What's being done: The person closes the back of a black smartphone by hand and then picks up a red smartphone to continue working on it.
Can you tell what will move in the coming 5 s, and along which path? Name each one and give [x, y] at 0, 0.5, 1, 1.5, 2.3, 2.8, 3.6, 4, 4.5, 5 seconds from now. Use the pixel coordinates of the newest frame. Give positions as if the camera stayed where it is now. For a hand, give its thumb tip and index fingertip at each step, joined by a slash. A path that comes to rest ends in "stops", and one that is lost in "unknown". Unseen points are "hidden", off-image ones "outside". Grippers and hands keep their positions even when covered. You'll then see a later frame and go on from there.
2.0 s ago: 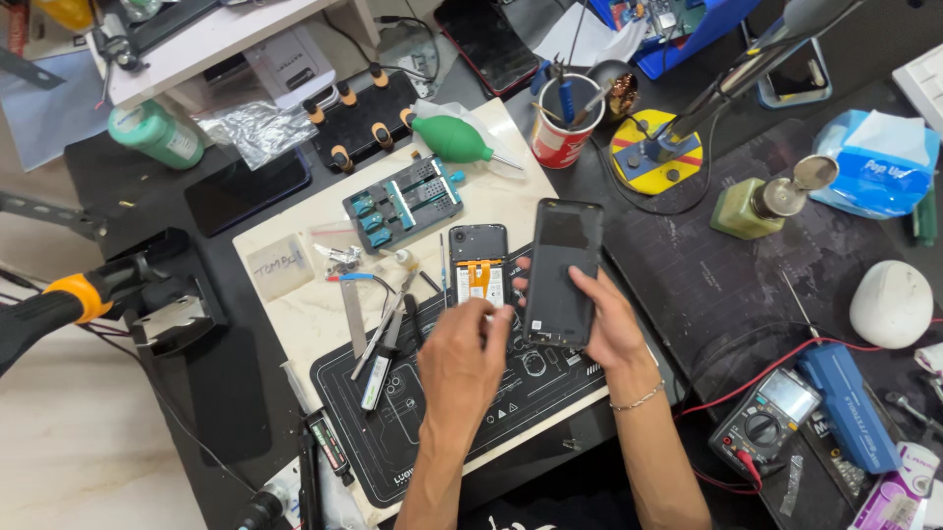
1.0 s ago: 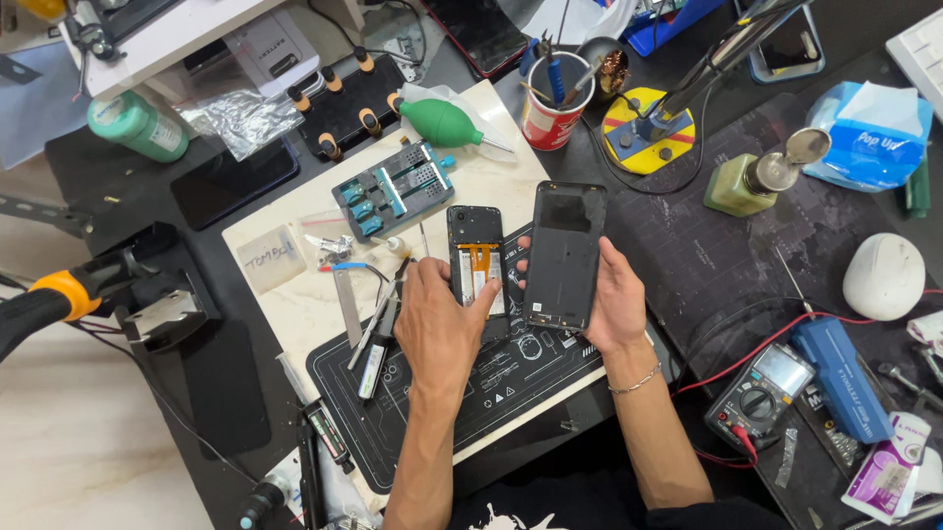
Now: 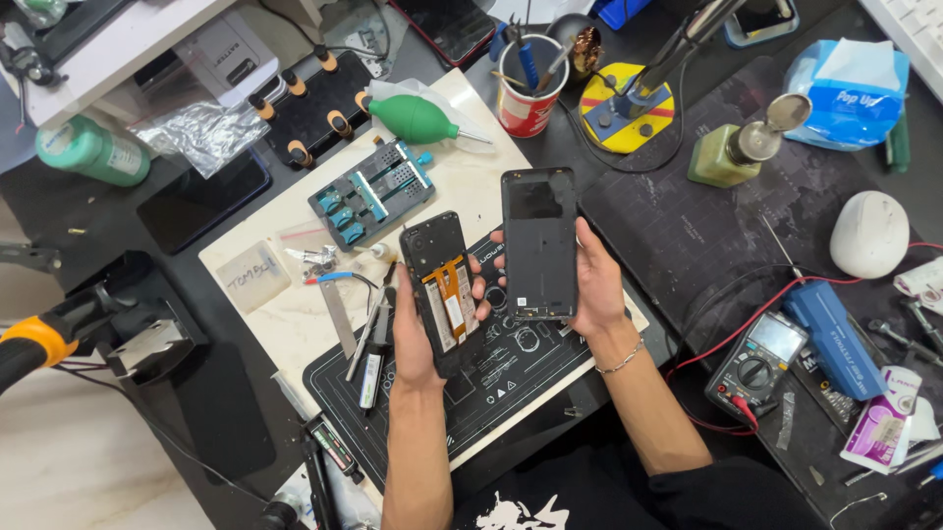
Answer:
black smartphone body: [442, 287] [477, 266] [474, 234] [461, 261] [473, 258] [476, 259] [477, 270] [478, 277] [479, 284] [483, 300]
black phone back cover: [539, 244] [528, 224] [525, 215] [516, 235] [508, 247] hidden hidden hidden hidden hidden
left hand: [399, 265]/[460, 250] [455, 245]/[460, 229] [447, 216]/[449, 208] [431, 243]/[433, 235] [444, 243]/[440, 235] [450, 238]/[446, 239] [452, 244]/[425, 285] [410, 234]/[414, 229] [422, 236]/[425, 223] [449, 239]/[449, 241]
right hand: [582, 215]/[509, 221] [557, 197]/[513, 204] [547, 189]/[501, 190] [532, 217]/[489, 227] [494, 274]/[472, 235] [485, 274]/[468, 239] [487, 278]/[467, 249] [484, 288]/[451, 257] [486, 295]/[458, 272] [485, 310]/[459, 294]

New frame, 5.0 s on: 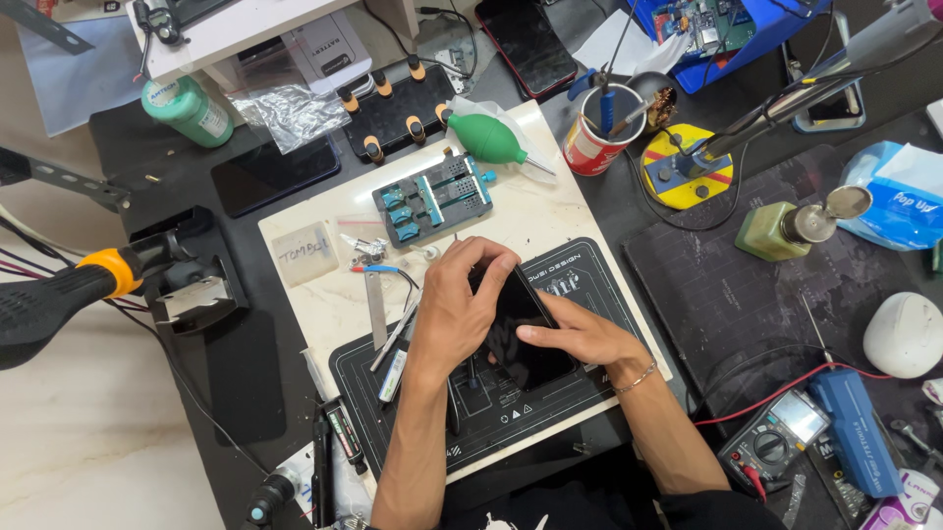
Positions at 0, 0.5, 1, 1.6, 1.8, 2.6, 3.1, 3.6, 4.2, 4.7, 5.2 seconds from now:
left hand: [509, 256]/[506, 258] [511, 259]/[508, 259] [498, 269]/[496, 263] [511, 269]/[508, 261] [513, 268]/[510, 264] [527, 266]/[525, 262] [521, 269]/[517, 269] [516, 290]/[511, 280] [522, 295]/[516, 287] [523, 292]/[515, 284] [527, 294]/[522, 280]
right hand: [521, 332]/[496, 312] [521, 327]/[504, 327] [526, 316]/[505, 305] [521, 326]/[503, 316] [519, 329]/[501, 317] [532, 301]/[522, 286] [525, 298]/[517, 287] [537, 294]/[530, 288] [545, 292]/[539, 278] stops

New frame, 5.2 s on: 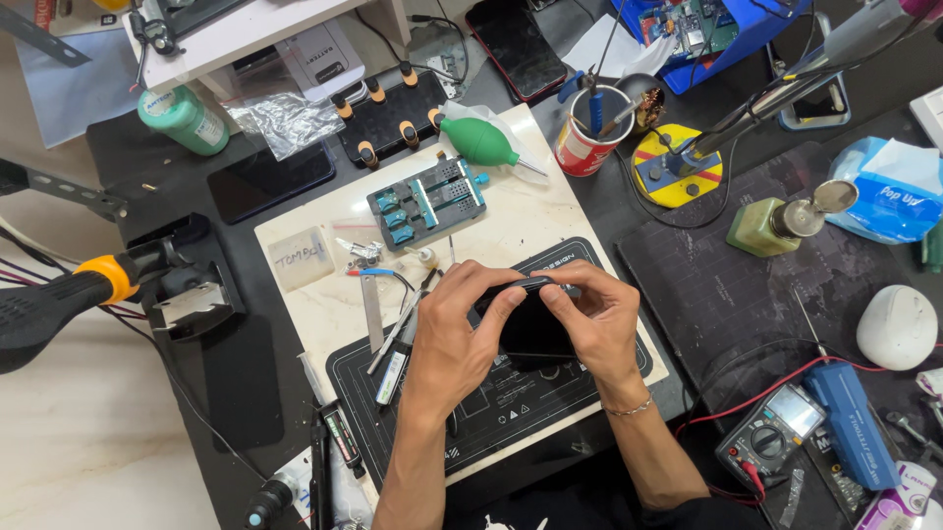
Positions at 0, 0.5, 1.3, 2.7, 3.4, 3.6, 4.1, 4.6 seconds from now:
black smartphone body: [530, 322] [524, 318] [519, 322] [511, 315] [525, 308] [518, 305] [523, 305] [526, 301]
black phone back cover: [532, 280] [524, 272] [521, 273] [517, 300] [528, 305] [523, 294] [534, 287] hidden
left hand: [523, 290]/[517, 277] [511, 282]/[502, 269] [506, 279]/[498, 267] [508, 282]/[503, 273] [514, 298]/[516, 286] [511, 297]/[511, 273] [494, 273]/[498, 254] [482, 268]/[484, 255]
right hand: [542, 289]/[538, 273] [533, 292]/[529, 267] [522, 300]/[521, 277] [522, 312]/[524, 285] [522, 309]/[522, 282] [530, 307]/[528, 281] [540, 299]/[543, 275] [554, 294]/[558, 274]

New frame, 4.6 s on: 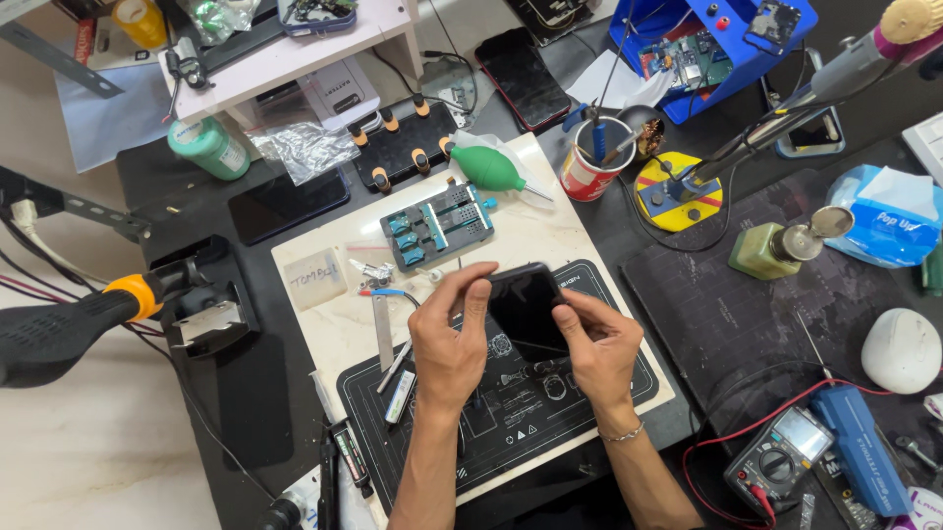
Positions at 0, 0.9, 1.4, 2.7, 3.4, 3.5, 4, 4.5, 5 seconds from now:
black smartphone body: [529, 314] [525, 312] [539, 304] [568, 286] [574, 284] [573, 282] [580, 279] [579, 279] [587, 278]
left hand: [488, 279]/[489, 268] [500, 279]/[492, 271] [515, 281]/[507, 273] [528, 298]/[523, 295] [526, 302]/[521, 300] [528, 303]/[524, 296] [525, 306]/[521, 295] [520, 306]/[516, 299] [526, 310]/[519, 297]
right hand: [556, 308]/[560, 289] [537, 296]/[535, 281] [555, 286]/[554, 269] [598, 268]/[595, 254] [606, 265]/[603, 255] [609, 262]/[605, 247] [617, 264]/[615, 243] [618, 262]/[615, 243] [628, 261]/[623, 242]

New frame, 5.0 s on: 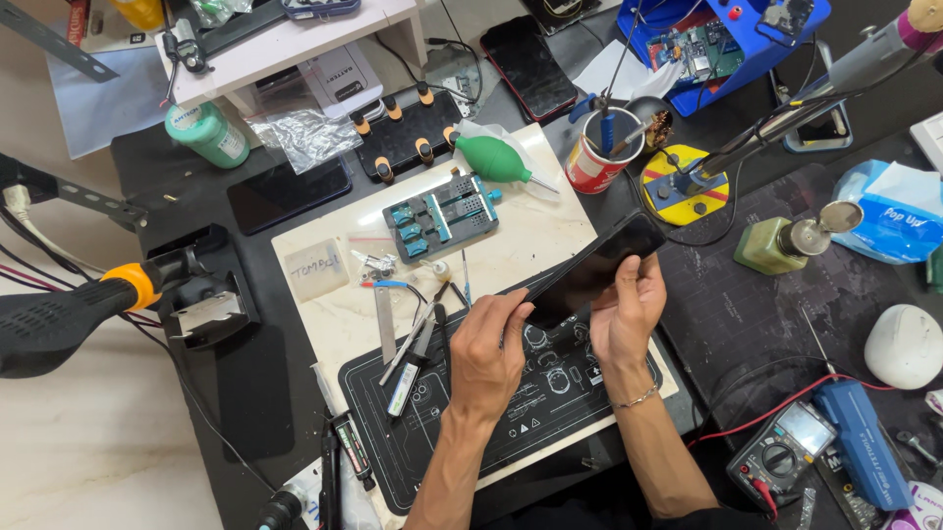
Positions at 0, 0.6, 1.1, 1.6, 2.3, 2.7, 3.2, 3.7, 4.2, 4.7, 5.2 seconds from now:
black smartphone body: [589, 272] [597, 287] [599, 291] [606, 287] [611, 293] [615, 296] [585, 294] [588, 291] [585, 295] [537, 309] [538, 306]
black phone back cover: hidden [597, 284] [599, 288] [606, 286] [611, 292] [615, 295] [585, 291] [588, 288] [585, 292] [537, 304] [538, 303]
left hand: [528, 305]/[521, 292] [571, 318]/[562, 294] [571, 315]/[563, 294] [563, 316]/[557, 296] [564, 324]/[551, 301] [565, 323]/[550, 304] [530, 313]/[518, 296] [540, 319]/[521, 285] [538, 319]/[526, 293] [503, 309]/[494, 293] [530, 317]/[513, 293]
right hand: [630, 255]/[626, 236] [611, 298]/[613, 273] [605, 297]/[615, 274] [615, 293]/[623, 274] [654, 289]/[655, 269] [657, 298]/[657, 273] [635, 291]/[648, 253] [644, 289]/[651, 269] [642, 287]/[642, 267] [546, 322]/[541, 297] [558, 316]/[554, 300]

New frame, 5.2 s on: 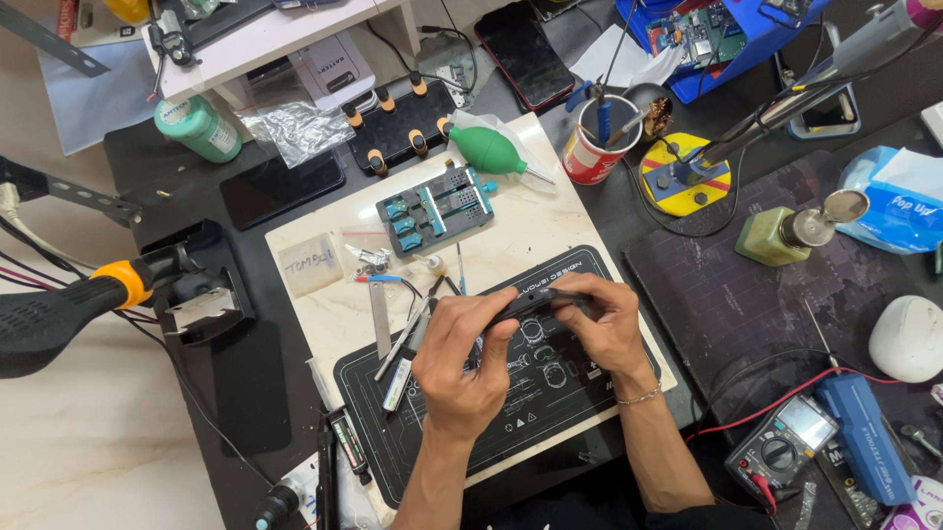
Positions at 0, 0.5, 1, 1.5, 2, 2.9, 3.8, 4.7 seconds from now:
black smartphone body: [533, 303] [544, 314] [555, 322] [557, 326] [560, 326] [565, 313] [586, 297] [596, 301]
black phone back cover: [533, 300] [544, 311] [555, 321] [557, 324] [560, 323] [566, 310] [583, 291] [595, 297]
left hand: [522, 315]/[505, 291] [536, 320]/[528, 303] [553, 328]/[543, 307] [559, 332]/[544, 319] [550, 333]/[528, 314] [551, 322]/[532, 309] [572, 318]/[559, 295] [570, 323]/[565, 303]
right hand: [555, 313]/[552, 297] [545, 325]/[544, 296] [557, 330]/[559, 302] [559, 339]/[560, 310] [579, 330]/[584, 303] [596, 316]/[595, 294] [585, 306]/[601, 277] [582, 319]/[604, 288]

